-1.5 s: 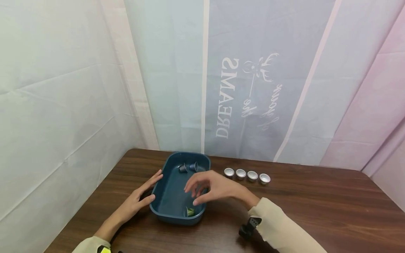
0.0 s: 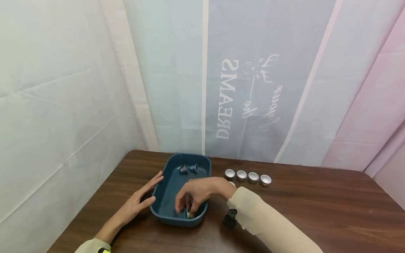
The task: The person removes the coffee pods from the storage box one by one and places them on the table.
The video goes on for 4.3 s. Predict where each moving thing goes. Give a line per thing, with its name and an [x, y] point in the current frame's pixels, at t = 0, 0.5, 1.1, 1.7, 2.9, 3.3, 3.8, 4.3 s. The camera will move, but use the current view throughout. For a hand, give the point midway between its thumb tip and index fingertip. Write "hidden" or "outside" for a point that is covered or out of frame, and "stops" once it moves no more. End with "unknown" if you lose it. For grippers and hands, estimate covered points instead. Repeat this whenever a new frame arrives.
green coffee pod: [189, 213] [188, 213] [181, 203] [189, 189] [226, 179] [239, 179] [245, 183] [245, 187]
right hand: [186, 218] [188, 218] [184, 208] [193, 195] [231, 186] [243, 184] [249, 190] [250, 193]

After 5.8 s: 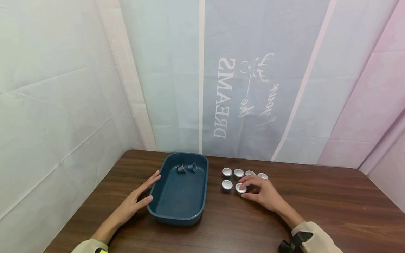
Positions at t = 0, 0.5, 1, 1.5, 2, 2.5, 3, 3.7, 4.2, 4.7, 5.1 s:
right hand: [245, 195] [246, 193] [247, 186] [227, 175] [202, 167] [186, 166] [179, 164] [180, 167] [182, 166] [179, 170] [180, 175]

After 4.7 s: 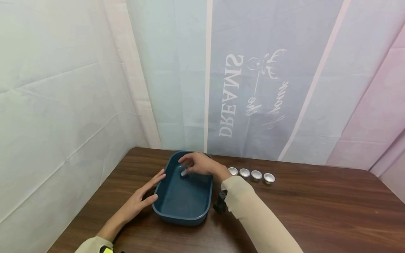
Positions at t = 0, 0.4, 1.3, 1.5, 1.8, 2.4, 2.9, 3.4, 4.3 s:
dark gray coffee pod: [184, 173] [183, 175] [180, 184] [181, 185] [181, 186] [180, 187] [183, 179] [196, 165] [228, 166]
right hand: [184, 169] [185, 174] [181, 188] [181, 187] [181, 188] [180, 189] [184, 180] [197, 166] [232, 166]

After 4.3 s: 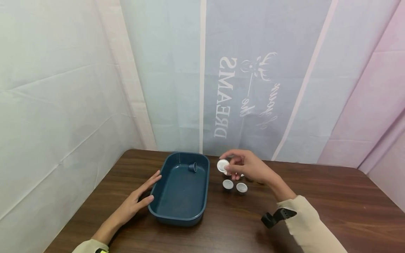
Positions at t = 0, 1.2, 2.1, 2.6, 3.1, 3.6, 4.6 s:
dark gray coffee pod: [223, 166] [255, 183] [255, 190] stops
right hand: [227, 166] [260, 183] [260, 190] [260, 189] [261, 188] [263, 183] [227, 169]

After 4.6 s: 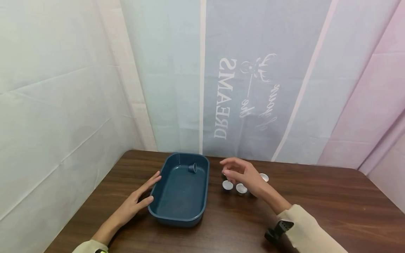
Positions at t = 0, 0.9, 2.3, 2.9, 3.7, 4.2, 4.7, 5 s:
blue coffee pod: [192, 168] [192, 168] [192, 167] [195, 169] [187, 177] [185, 180] stops
right hand: [227, 170] [201, 167] [195, 168] [197, 169] [188, 179] [187, 181] stops

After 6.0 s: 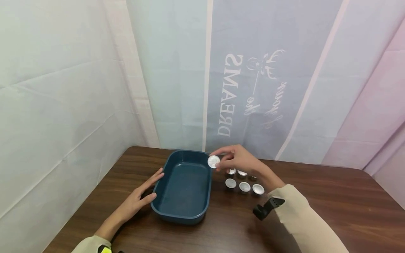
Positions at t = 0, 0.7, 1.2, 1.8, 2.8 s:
blue coffee pod: [214, 162] [244, 166] [261, 176] [274, 186] [271, 192]
right hand: [216, 163] [248, 168] [264, 177] [280, 188] [276, 194]

